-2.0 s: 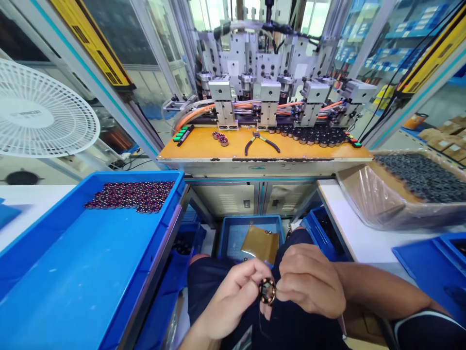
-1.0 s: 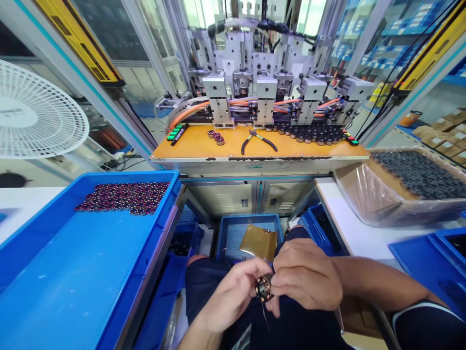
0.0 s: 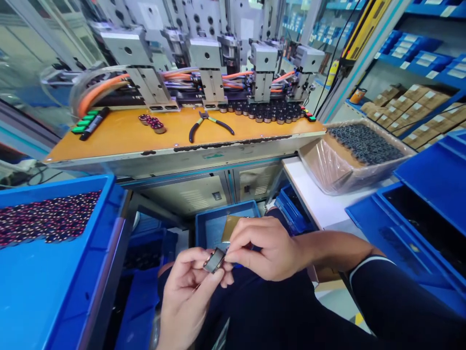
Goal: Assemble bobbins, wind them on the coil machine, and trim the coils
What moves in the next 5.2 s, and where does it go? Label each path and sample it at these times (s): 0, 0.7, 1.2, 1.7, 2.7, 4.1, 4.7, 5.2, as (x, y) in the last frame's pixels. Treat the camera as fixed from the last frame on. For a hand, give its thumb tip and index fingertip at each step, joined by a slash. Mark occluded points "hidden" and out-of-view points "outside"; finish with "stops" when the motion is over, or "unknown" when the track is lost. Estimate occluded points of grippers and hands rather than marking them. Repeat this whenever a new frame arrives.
copper-wound ring coil: (214, 261) (214, 259) (216, 256) (219, 250) (218, 259) (178, 253) (186, 253) (187, 251)
green and black cutting pliers: (208, 122) (208, 122) (208, 122) (208, 122) (208, 122) (238, 244) (228, 263) (228, 258)
left hand: (219, 271)/(209, 259) (216, 268)/(204, 264) (192, 246)/(197, 244) (221, 260)/(213, 240) (218, 265)/(220, 255) (181, 265)/(176, 261) (188, 264)/(184, 259) (190, 264)/(186, 256)
right hand: (226, 256)/(232, 261) (218, 285)/(230, 266) (216, 277)/(214, 249) (231, 258)/(220, 249) (229, 251)/(230, 246) (254, 261)/(230, 240) (251, 292)/(215, 256) (247, 286)/(215, 257)

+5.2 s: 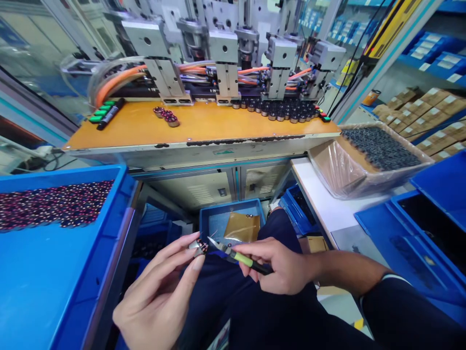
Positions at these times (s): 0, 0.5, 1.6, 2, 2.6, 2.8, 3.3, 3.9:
copper-wound ring coil: (199, 247) (199, 251) (199, 258) (185, 257) outside outside (31, 232) hidden
green and black cutting pliers: (237, 257) (245, 262) (236, 267) (232, 246) (223, 117) (221, 115) (221, 116) (224, 119)
left hand: (201, 259)/(199, 251) (200, 268)/(163, 267) (195, 275)/(167, 273) (188, 264)/(171, 253) outside outside (50, 224)/(42, 223) (29, 178)/outside
right hand: (255, 285)/(225, 254) (267, 295)/(231, 257) (261, 302)/(221, 275) (256, 262)/(223, 241) (226, 124)/(229, 118) stops

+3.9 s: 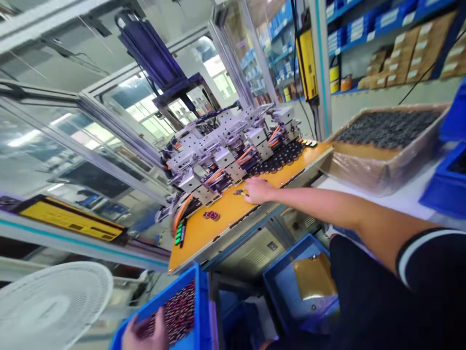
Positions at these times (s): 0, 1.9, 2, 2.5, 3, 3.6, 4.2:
red-wound ring coil: (216, 217) outside outside outside outside (279, 347) outside
left hand: (165, 301)/(150, 305) outside outside outside outside outside/(267, 342) outside/(282, 339)

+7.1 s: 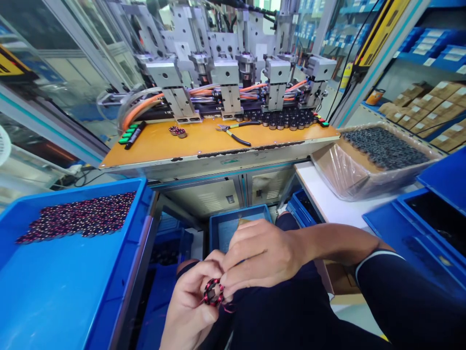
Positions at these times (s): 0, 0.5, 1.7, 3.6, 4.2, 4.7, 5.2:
red-wound ring coil: (214, 293) (220, 278) (217, 286) (211, 278) (200, 270) (212, 259) (216, 256)
left hand: (213, 310)/(221, 278) (227, 297)/(225, 258) (220, 344)/(212, 294) (211, 311)/(210, 278) (206, 274)/(192, 273) (184, 255)/(189, 249) (218, 265)/(210, 248)
right hand: (221, 298)/(224, 285) (228, 287)/(228, 277) unknown

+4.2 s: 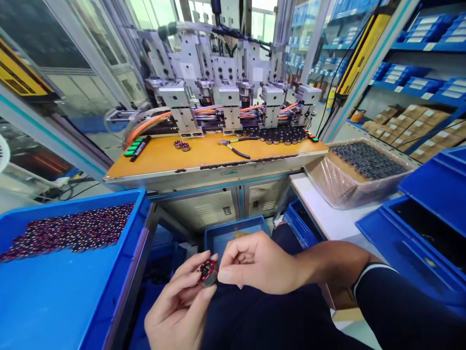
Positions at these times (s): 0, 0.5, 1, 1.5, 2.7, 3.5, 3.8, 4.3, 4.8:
green and black cutting pliers: (232, 145) (232, 145) (232, 145) (232, 145) (231, 143) (252, 230) (245, 274) (242, 276) (244, 263)
red-wound ring coil: (208, 272) (218, 263) (221, 260) (224, 265) (202, 268) (199, 261) (205, 259) (206, 262) (208, 263)
left hand: (212, 279)/(200, 277) (192, 259)/(196, 255) (223, 270)/(217, 252) (225, 274)/(222, 265) (206, 278)/(207, 278) (198, 272)/(198, 266) (204, 266)/(205, 262) (204, 272)/(206, 269) (206, 274)/(208, 272)
right hand: (209, 290)/(225, 277) (218, 281)/(215, 256) (230, 273)/(224, 264) (235, 265)/(237, 269) (230, 151)/(234, 141) (262, 240)/(245, 227) (258, 298)/(231, 264) (251, 296)/(224, 269) (260, 295)/(230, 263)

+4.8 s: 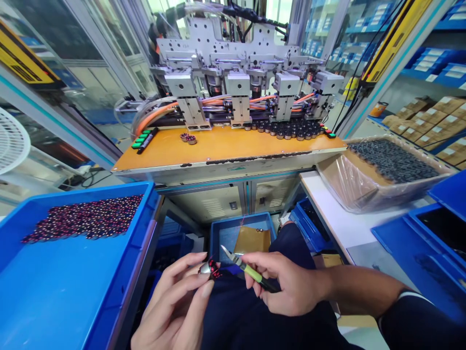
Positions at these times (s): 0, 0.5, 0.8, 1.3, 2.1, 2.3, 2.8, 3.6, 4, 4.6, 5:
green and black cutting pliers: (248, 269) (255, 287) (251, 291) (250, 293) (241, 138) (237, 137) stops
red-wound ring coil: (210, 269) (211, 274) (209, 278) (210, 279) (109, 260) (94, 257) (65, 251) hidden hidden hidden hidden
red-wound ring coil: (191, 140) (191, 140) (191, 140) (191, 140) (191, 140) (191, 140) (191, 140) (191, 140) (189, 139) (146, 176) (83, 233)
left hand: (207, 280)/(209, 281) (212, 289)/(176, 294) (208, 296)/(174, 301) (209, 293)/(180, 299) unknown
right hand: (264, 307)/(233, 269) (281, 327)/(252, 314) (277, 334)/(254, 320) (272, 333)/(257, 324) (248, 147)/(242, 136) (238, 143)/(240, 138) (237, 143)/(240, 138) (235, 140)/(238, 135) (235, 130)/(242, 121) (236, 132)/(240, 127) (235, 133)/(236, 133)

